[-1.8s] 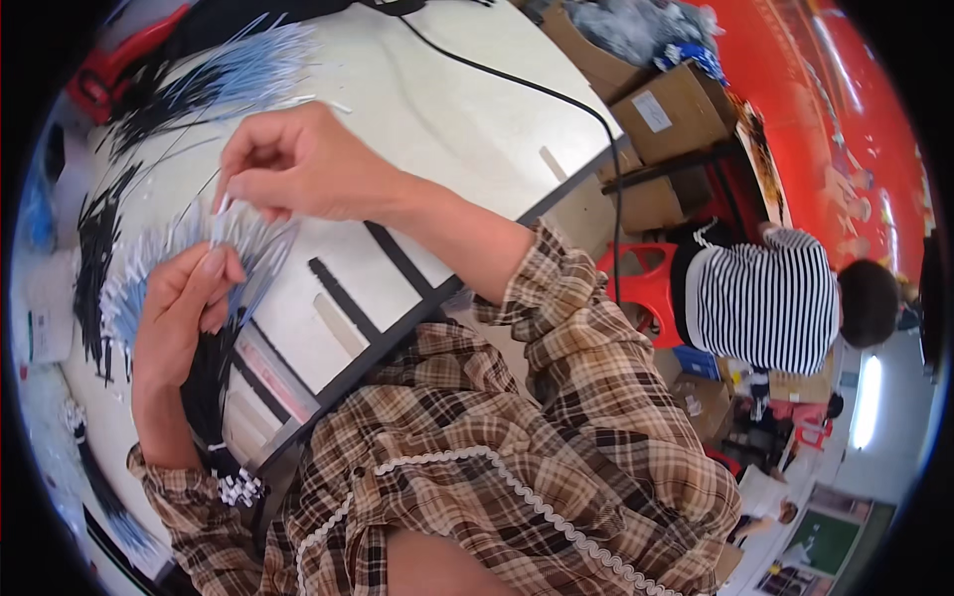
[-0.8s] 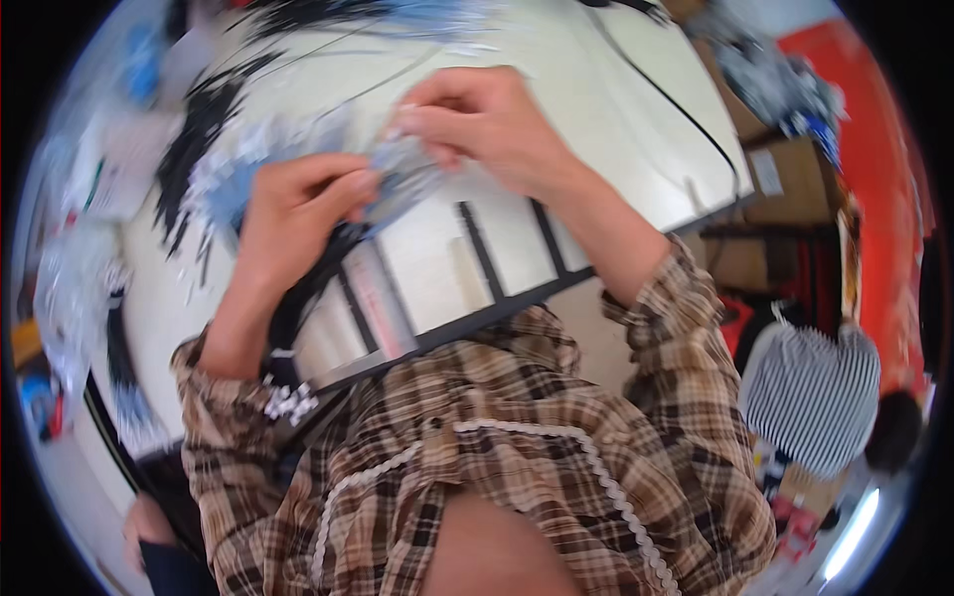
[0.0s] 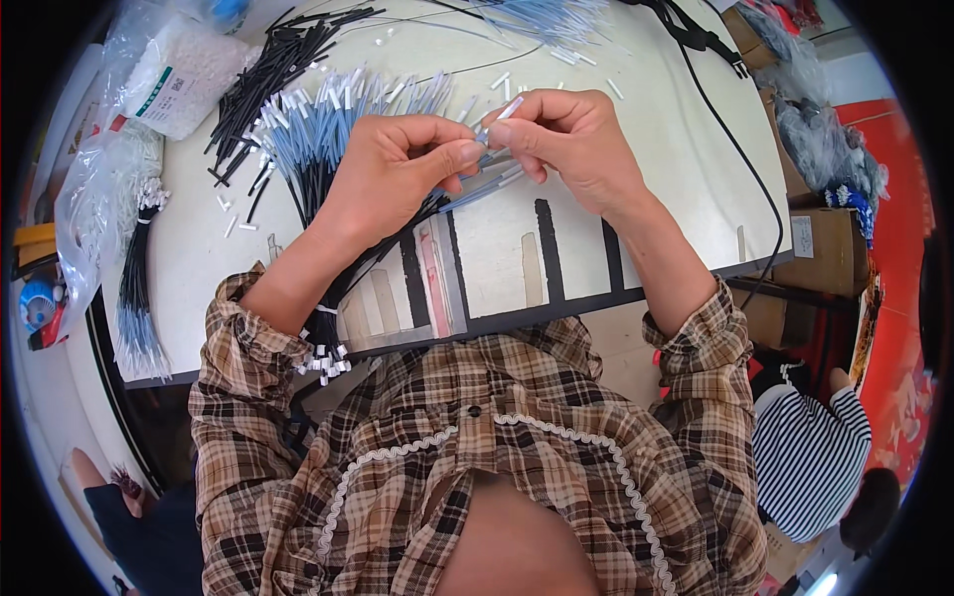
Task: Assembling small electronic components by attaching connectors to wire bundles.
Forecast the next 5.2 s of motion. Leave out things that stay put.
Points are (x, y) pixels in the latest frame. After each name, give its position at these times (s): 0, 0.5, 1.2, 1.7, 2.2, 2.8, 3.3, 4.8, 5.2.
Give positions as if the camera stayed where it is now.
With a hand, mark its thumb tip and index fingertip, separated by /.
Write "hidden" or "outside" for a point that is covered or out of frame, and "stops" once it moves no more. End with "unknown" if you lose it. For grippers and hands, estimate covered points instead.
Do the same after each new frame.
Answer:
small white connector sleeve: (510, 107) (514, 146) hidden hidden hidden hidden hidden hidden hidden
small white connector sleeve: hidden hidden hidden hidden hidden hidden (501, 81) (477, 118) (474, 120)
left hand: (473, 145)/(478, 150) (474, 170)/(474, 164) (443, 135)/(433, 129) (441, 135)/(425, 122) (462, 148)/(440, 135) (441, 148)/(426, 150) (431, 139)/(417, 133) (462, 141)/(464, 160) (453, 148)/(452, 159)
right hand: (493, 127)/(497, 139) (500, 154)/(499, 160) (541, 117)/(534, 108) (543, 112)/(535, 101) (536, 114)/(535, 106) (549, 77)/(539, 69) (515, 68)/(508, 67) (490, 105)/(486, 106) (484, 117)/(484, 111)

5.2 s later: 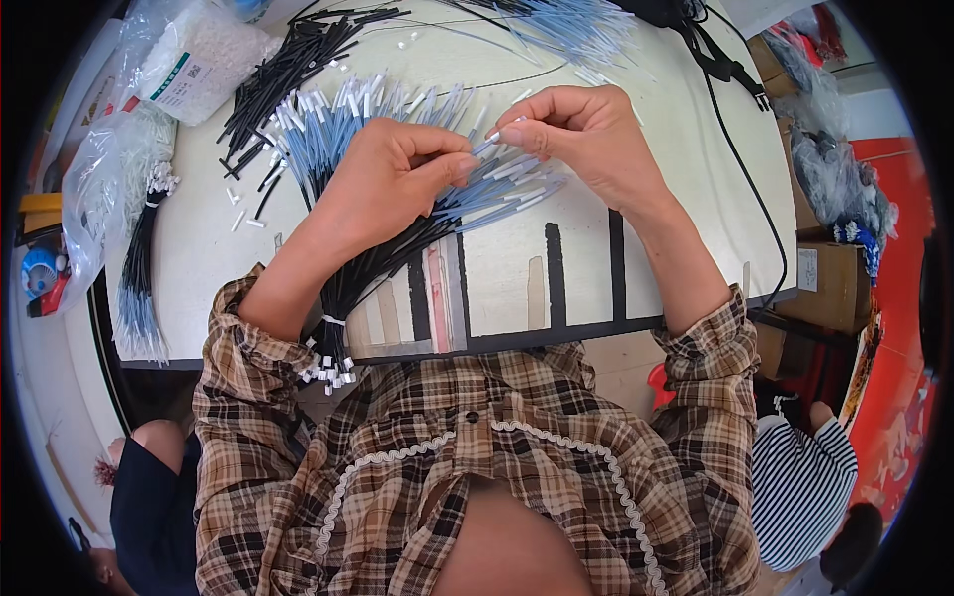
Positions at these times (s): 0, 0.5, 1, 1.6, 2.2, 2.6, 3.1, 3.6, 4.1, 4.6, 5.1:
small white connector sleeve: (495, 137) (520, 133) hidden hidden hidden hidden hidden hidden hidden hidden hidden
small white connector sleeve: hidden hidden hidden hidden (527, 85) (532, 74) (529, 83) (530, 85) (535, 91) (517, 112) (517, 111)
left hand: (471, 163)/(468, 173) (478, 170)/(477, 175) (446, 143)/(439, 130) (453, 137)/(444, 133) (459, 143)/(448, 135) (469, 140)/(473, 120) (471, 134)/(476, 123) (474, 137)/(479, 126) (482, 141)/(486, 136) (486, 147)/(490, 146) (486, 151)/(487, 147)
right hand: (505, 135)/(505, 128) (496, 151)/(498, 151) (523, 169)/(528, 172) (553, 107)/(554, 98) (544, 72)/(537, 73) (551, 64)/(541, 65) (548, 72)/(536, 71) (551, 74)/(542, 73) (554, 79)/(541, 77) (534, 96)/(522, 101) (517, 115)/(510, 117)

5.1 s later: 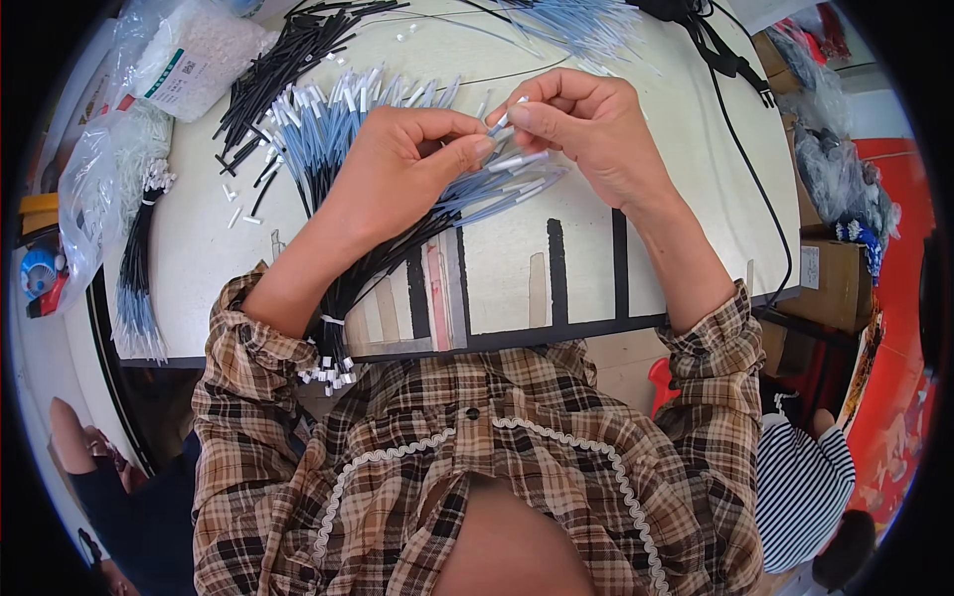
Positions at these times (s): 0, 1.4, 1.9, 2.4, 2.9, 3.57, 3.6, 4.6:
small white connector sleeve: (517, 104) (519, 147) hidden hidden hidden hidden hidden hidden
left hand: (486, 145)/(487, 140) (490, 163)/(484, 164) (455, 122)/(450, 137) (443, 120)/(423, 122) (423, 124)/(416, 100) (461, 135)/(456, 127) (455, 128)/(447, 123) (436, 119)/(416, 111)
right hand: (518, 108)/(511, 110) (533, 133)/(528, 127) (558, 104)/(551, 92) (564, 93)/(558, 80) unknown

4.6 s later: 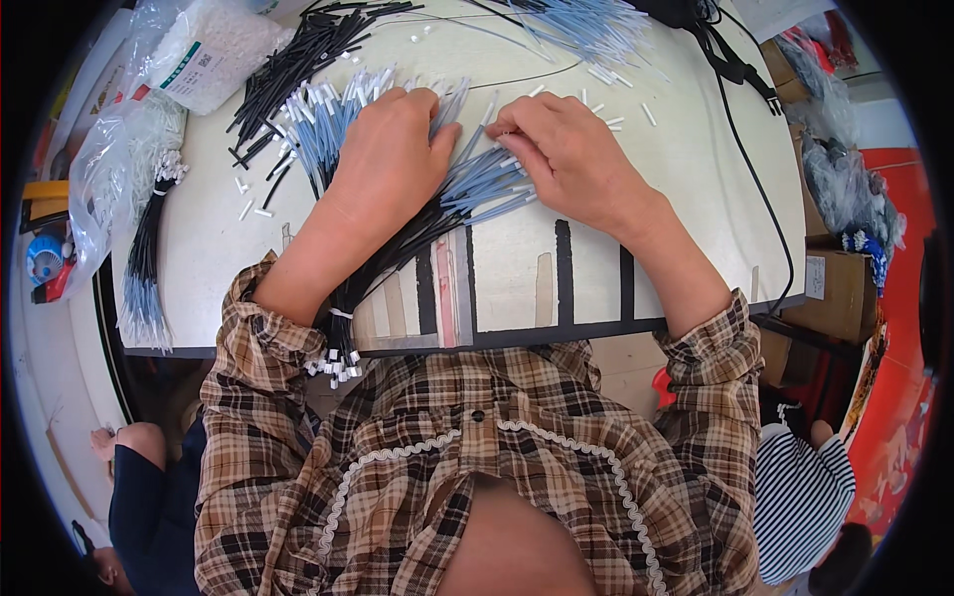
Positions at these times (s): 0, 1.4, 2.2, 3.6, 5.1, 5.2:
small white connector sleeve: hidden (536, 82) (529, 94) (523, 112) hidden hidden
left hand: (448, 120)/(429, 111) (486, 137)/(487, 136) (488, 142)/(490, 141) (490, 157)/(486, 162) (480, 160)/(466, 155) (466, 140)/(450, 139)
right hand: (510, 138)/(507, 130) (551, 75)/(538, 69) (547, 84)/(532, 77) (510, 131)/(522, 141) (512, 130)/(503, 122) (510, 140)/(501, 133)

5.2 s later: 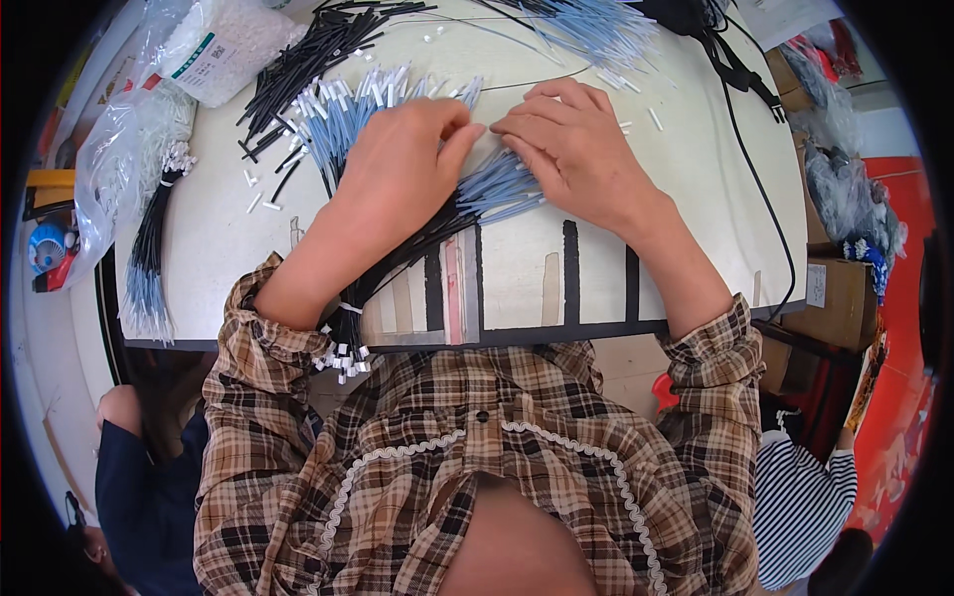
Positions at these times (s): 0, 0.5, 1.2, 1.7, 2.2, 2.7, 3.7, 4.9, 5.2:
small white connector sleeve: hidden hidden hidden hidden hidden (550, 86) (546, 92) (535, 108) (540, 111)
left hand: (476, 138)/(459, 138) (450, 119)/(439, 113) (483, 132)/(481, 124) (499, 131)/(496, 125) (503, 128)/(500, 129) (503, 132)/(500, 135) (505, 138)/(481, 152) (494, 143)/(495, 141) (496, 146)/(496, 141)
right hand: (518, 140)/(510, 133) (522, 146)/(514, 136) (622, 91)/(618, 88) (585, 114)/(578, 106) (584, 114)/(574, 105) (569, 72)/(557, 74) (562, 79)/(549, 79) (530, 114)/(525, 111) (520, 127)/(517, 126)

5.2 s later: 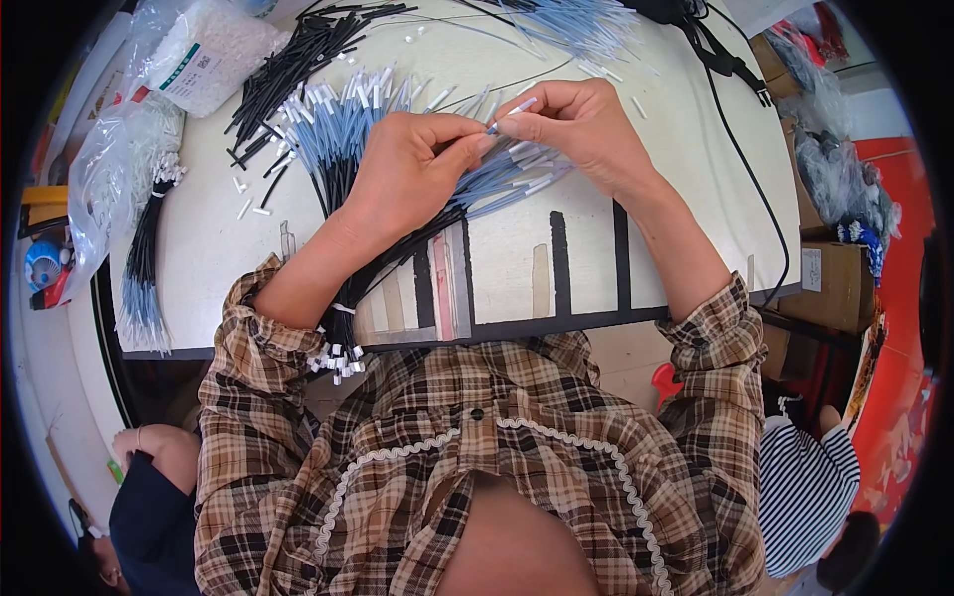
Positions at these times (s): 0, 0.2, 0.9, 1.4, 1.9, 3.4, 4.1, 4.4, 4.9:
small white connector sleeve: hidden hidden hidden hidden hidden (530, 80) (524, 78) (521, 82) (502, 106)
left hand: (481, 143)/(482, 137) (487, 143)/(487, 141) (460, 141)/(444, 127) (453, 134)/(440, 127) (446, 125)/(437, 118) (464, 105)/(472, 90) (473, 116)/(484, 140) (478, 118)/(487, 147) (483, 131)/(485, 160)
right hand: (504, 122)/(501, 122) (505, 123)/(503, 124) (522, 134)/(527, 142) (542, 98)/(540, 93) (557, 85)/(549, 77) (547, 73)/(542, 70) (547, 70)/(532, 65) (542, 74)/(530, 68) (516, 99)/(504, 95)

